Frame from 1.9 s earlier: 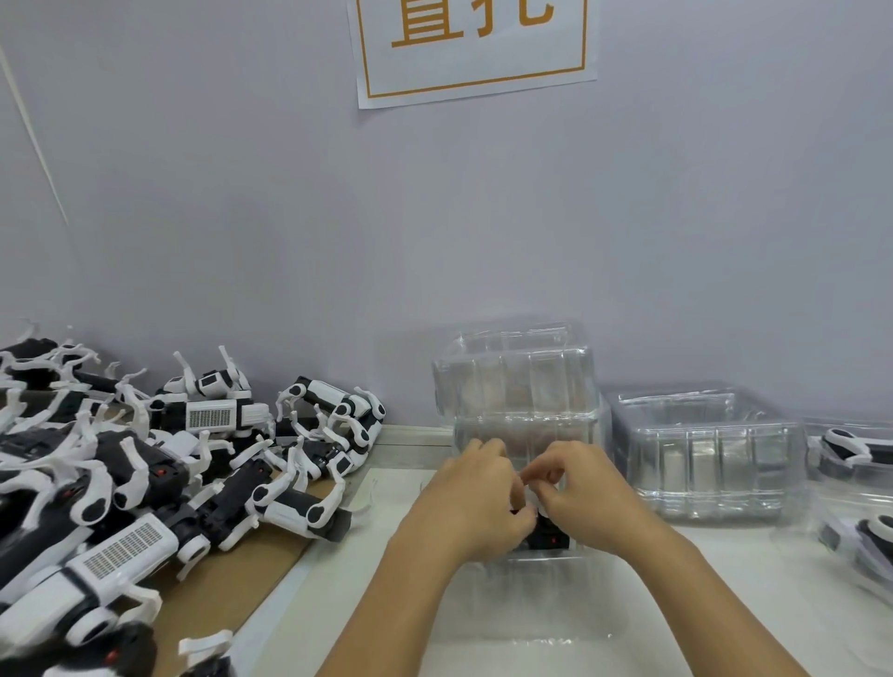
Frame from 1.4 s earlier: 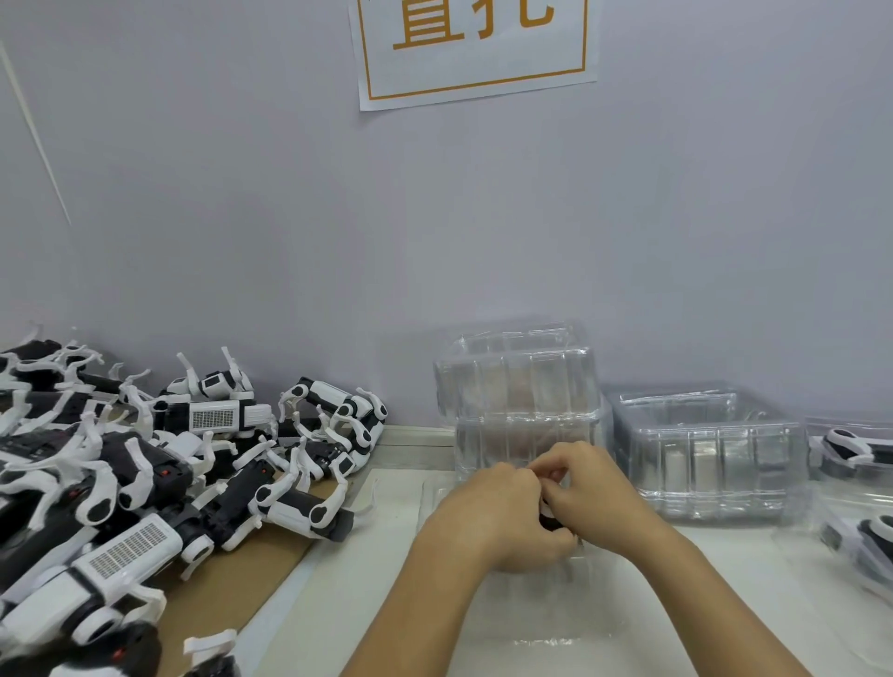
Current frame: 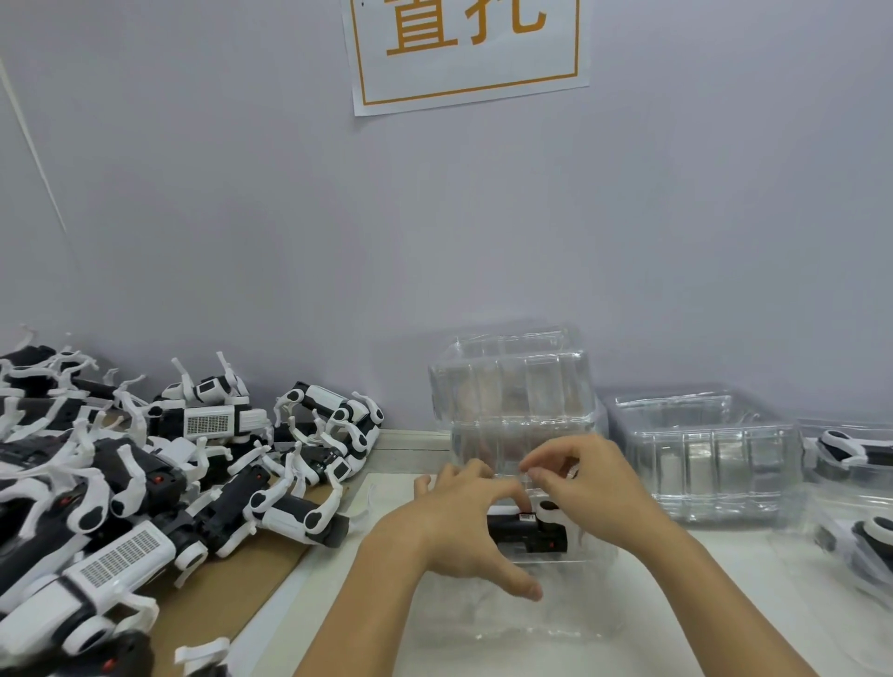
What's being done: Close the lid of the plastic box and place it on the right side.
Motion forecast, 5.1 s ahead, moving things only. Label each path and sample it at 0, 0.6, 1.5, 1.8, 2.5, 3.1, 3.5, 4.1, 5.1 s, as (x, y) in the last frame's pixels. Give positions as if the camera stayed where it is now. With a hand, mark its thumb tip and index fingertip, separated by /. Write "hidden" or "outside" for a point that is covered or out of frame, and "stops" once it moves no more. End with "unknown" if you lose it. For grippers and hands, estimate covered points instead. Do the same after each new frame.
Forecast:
black-and-white robot dog toy: (511, 532) (531, 447) (499, 334) (444, 306) (428, 317) (426, 323) (427, 336) (475, 378) (507, 491)
clear plastic box: (513, 569) (531, 456) (518, 327) (433, 317) (402, 324) (403, 328) (406, 340) (462, 387) (521, 515)
left hand: (544, 589)/(537, 505) (577, 513)/(560, 417) (557, 394)/(507, 317) (423, 303)/(450, 298) (347, 328)/(433, 320) (344, 331)/(428, 322) (342, 343)/(419, 335) (399, 359)/(467, 357) (542, 531)/(525, 472)
right hand: (527, 467)/(514, 470) (580, 364)/(565, 355) (656, 272)/(628, 228) (614, 285)/(575, 278) (467, 383)/(468, 358) (468, 398)/(467, 373) (463, 408)/(456, 384) (484, 336)/(488, 297) (624, 310)/(594, 284)

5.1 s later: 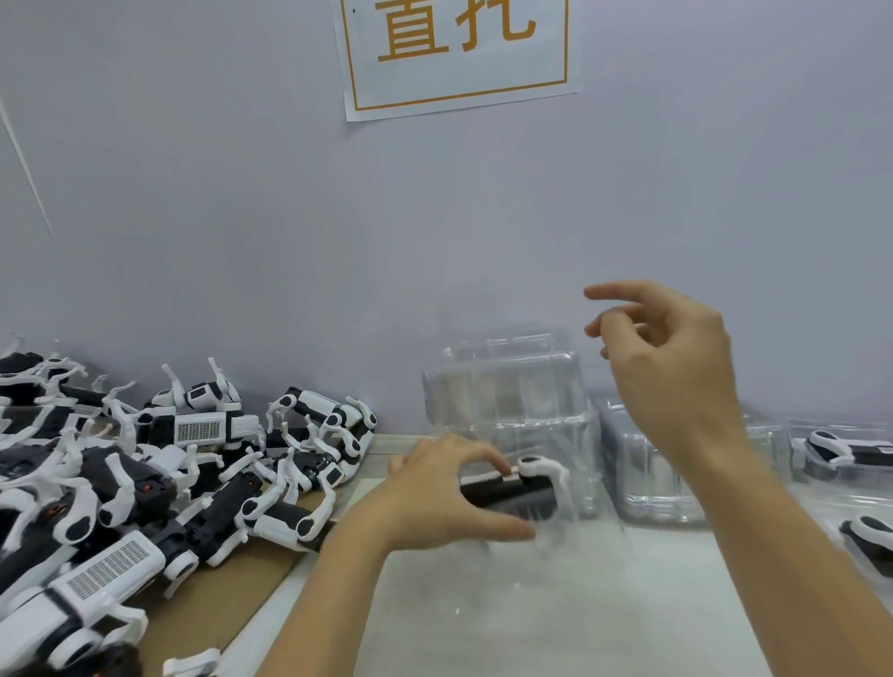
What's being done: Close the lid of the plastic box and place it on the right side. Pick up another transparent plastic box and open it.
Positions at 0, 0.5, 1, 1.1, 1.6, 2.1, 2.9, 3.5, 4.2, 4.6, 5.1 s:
black-and-white robot dog toy: (500, 496) (545, 535) (588, 547) (714, 555) (714, 555) hidden hidden hidden hidden hidden hidden
clear plastic box: (513, 519) (552, 572) (610, 581) (712, 597) (712, 597) hidden hidden hidden hidden hidden hidden
clear plastic box: (505, 377) (505, 377) (505, 377) (505, 377) (505, 377) (505, 377) (504, 390) (515, 402) (514, 410) (516, 399) (531, 332)
nested stack of clear plastic boxes: (505, 391) (505, 391) (505, 391) (505, 391) (505, 391) (505, 391) (504, 401) (515, 415) (514, 422) (516, 406) (527, 332)
left hand: (535, 535)/(518, 476) (476, 438)/(467, 445) (483, 490)/(504, 512) (491, 493)/(516, 504) (452, 490)/(468, 498) (448, 494)/(463, 503) (446, 446)/(426, 423) (446, 421)/(449, 414) (447, 457)/(452, 444) (483, 459)/(434, 429) (438, 367)/(455, 374)
right hand: (614, 314)/(584, 289) (534, 402)/(510, 405) (490, 451)/(481, 470) (484, 456)/(476, 463) (516, 519)/(516, 520) (682, 518)/(693, 536) (533, 432)/(540, 337) (525, 431)/(529, 390) (533, 428)/(533, 406) (547, 396)/(539, 383) (552, 334)/(564, 344)

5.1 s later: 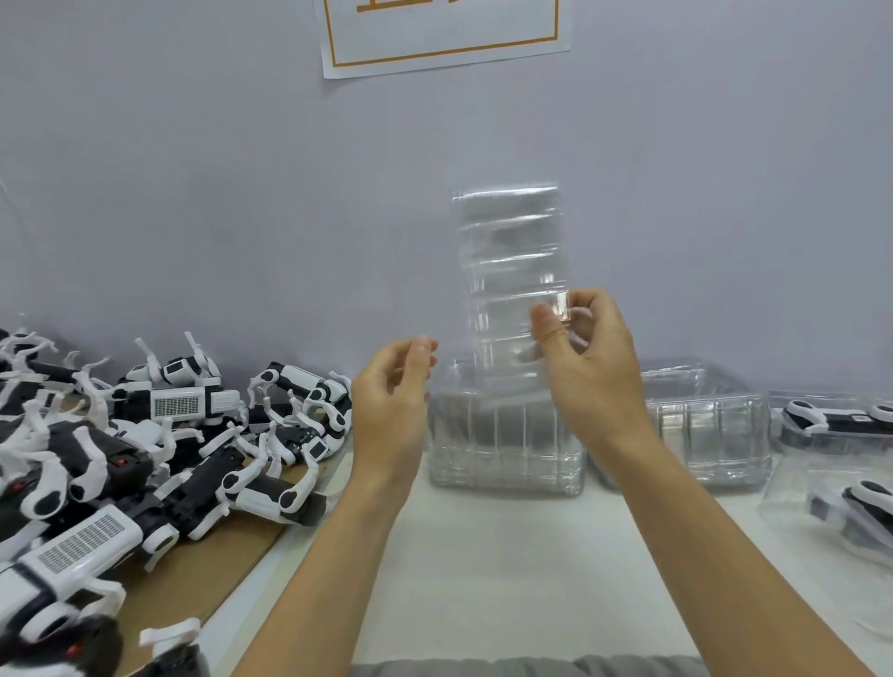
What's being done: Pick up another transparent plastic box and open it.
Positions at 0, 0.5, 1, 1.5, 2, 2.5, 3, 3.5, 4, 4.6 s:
clear plastic box: (513, 286) (473, 322) (507, 304) (723, 267) (750, 261) (701, 244) (503, 334) (462, 438) (484, 420) (498, 551)
nested stack of clear plastic boxes: (511, 293) (470, 326) (453, 313) (443, 290) (512, 335) (509, 372) stops
left hand: (421, 336)/(439, 343) (442, 322)/(472, 330) (408, 322)/(441, 325) (404, 322)/(417, 309) (506, 362)/(521, 371) (474, 377)/(470, 389) (333, 284)/(373, 286) (391, 383)/(411, 337) (375, 345)/(410, 311) (340, 463)/(319, 429)
right hand: (537, 300)/(550, 311) (512, 321)/(507, 329) (563, 306)/(552, 311) (762, 308)/(749, 308) (791, 319)/(772, 305) (752, 297)/(729, 282) (555, 328)/(548, 342) (493, 369)/(495, 371) (530, 364)/(523, 347) (521, 482)/(522, 444)

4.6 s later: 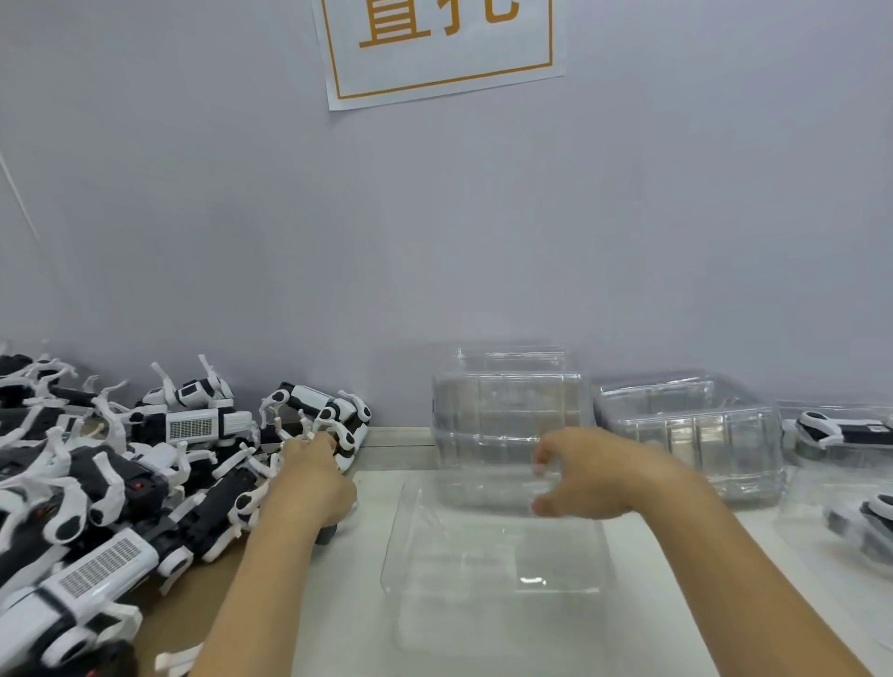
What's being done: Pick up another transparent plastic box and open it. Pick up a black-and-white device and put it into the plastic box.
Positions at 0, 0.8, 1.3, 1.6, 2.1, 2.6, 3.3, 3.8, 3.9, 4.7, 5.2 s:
clear plastic box: (498, 558) (498, 558) (498, 558) (498, 558) (498, 558) (498, 558) (525, 575) (526, 575) (526, 574) (513, 569) (511, 569)
black-and-white robot dog toy: (300, 514) (374, 379) (525, 364) (492, 363) (486, 401) (544, 483) (515, 478) (505, 511) (507, 510) (493, 508) (492, 511)
left hand: (350, 483)/(329, 449) (379, 371)/(370, 345) (508, 422)/(519, 389) (440, 310)/(435, 289) (469, 365)/(465, 371) (438, 475)/(457, 469) (458, 473)/(492, 494) (467, 466)/(489, 500) (473, 470)/(490, 492) (458, 476)/(468, 492) (459, 481)/(467, 495)
right hand: (529, 500)/(530, 461) (491, 398)/(472, 423) (499, 362)/(484, 373) (472, 384)/(479, 372) (447, 423)/(459, 392) (475, 486)/(499, 463) (490, 483)/(501, 479) (486, 531)/(473, 488) (478, 535)/(472, 489) (453, 524)/(461, 501) (458, 528)/(452, 513)

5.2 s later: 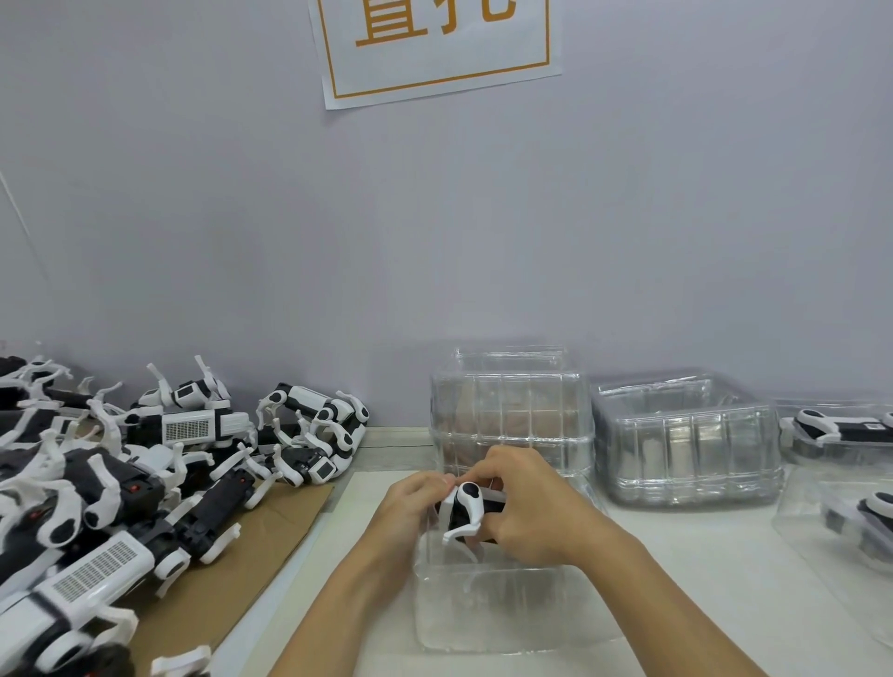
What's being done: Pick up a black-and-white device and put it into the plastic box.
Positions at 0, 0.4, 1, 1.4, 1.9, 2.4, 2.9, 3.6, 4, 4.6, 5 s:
black-and-white robot dog toy: (491, 511) (492, 511) (491, 525) (492, 535) (497, 539) (497, 543) (498, 542) (506, 545) (507, 539) stops
left hand: (458, 482)/(466, 495) (453, 484)/(467, 497) (455, 507)/(465, 498) (444, 527)/(462, 501) (446, 525)/(466, 497) (444, 531)/(466, 497) (447, 525)/(463, 498) (446, 522)/(458, 495) (445, 522)/(458, 494) (571, 500)/(564, 486) (590, 534)/(574, 503)
right hand: (457, 529)/(451, 513) (459, 527)/(451, 523) (454, 541)/(445, 525) (458, 537)/(449, 520) (436, 525)/(436, 505) (444, 538)/(434, 497) (443, 544)/(435, 512) (450, 551)/(444, 512) (532, 528)/(530, 503) (549, 497)/(540, 500) (568, 511)/(564, 480)

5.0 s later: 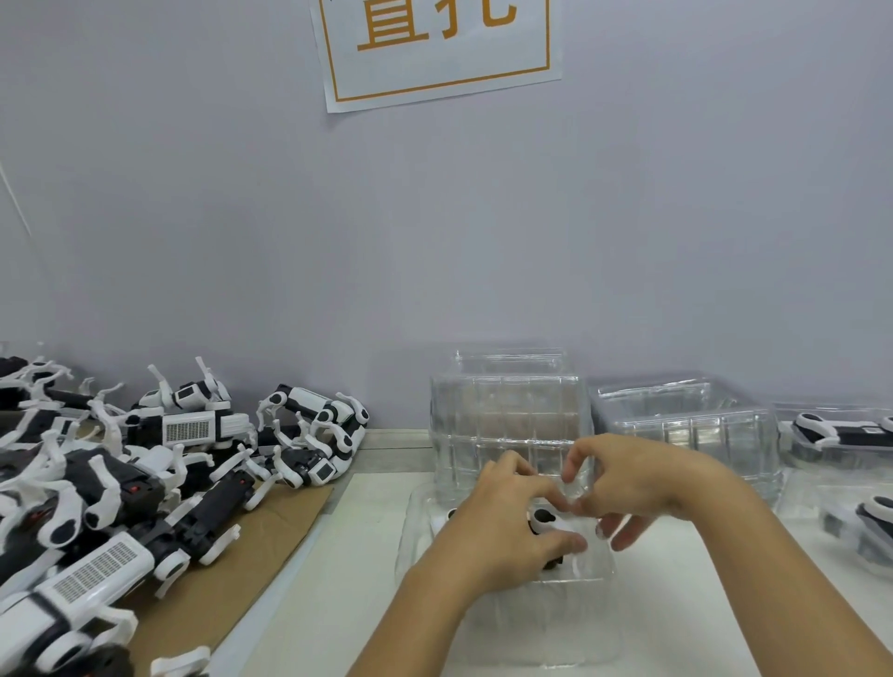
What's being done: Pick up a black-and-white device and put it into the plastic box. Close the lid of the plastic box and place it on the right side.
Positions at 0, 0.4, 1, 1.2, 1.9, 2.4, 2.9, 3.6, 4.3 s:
clear plastic box: (508, 579) (505, 579) (505, 578) (504, 578) (503, 582) (501, 583) (504, 577) (505, 572) (528, 467)
black-and-white robot dog toy: (509, 537) (504, 535) (503, 535) (504, 535) (504, 542) (504, 543) (504, 539) (503, 540) (512, 460)
left hand: (589, 537)/(573, 506) (579, 527)/(572, 504) (579, 526)/(566, 495) (588, 528)/(565, 506) (580, 538)/(548, 507) (534, 616)/(509, 526) (546, 596)/(511, 521) (546, 593)/(511, 515) (561, 523)/(516, 444)
right hand: (567, 513)/(563, 482) (568, 507)/(567, 489) (581, 506)/(561, 491) (579, 510)/(561, 490) (579, 511)/(550, 495) (580, 509)/(553, 497) (553, 487)/(544, 483) (516, 508)/(510, 510) (534, 388)/(519, 377)

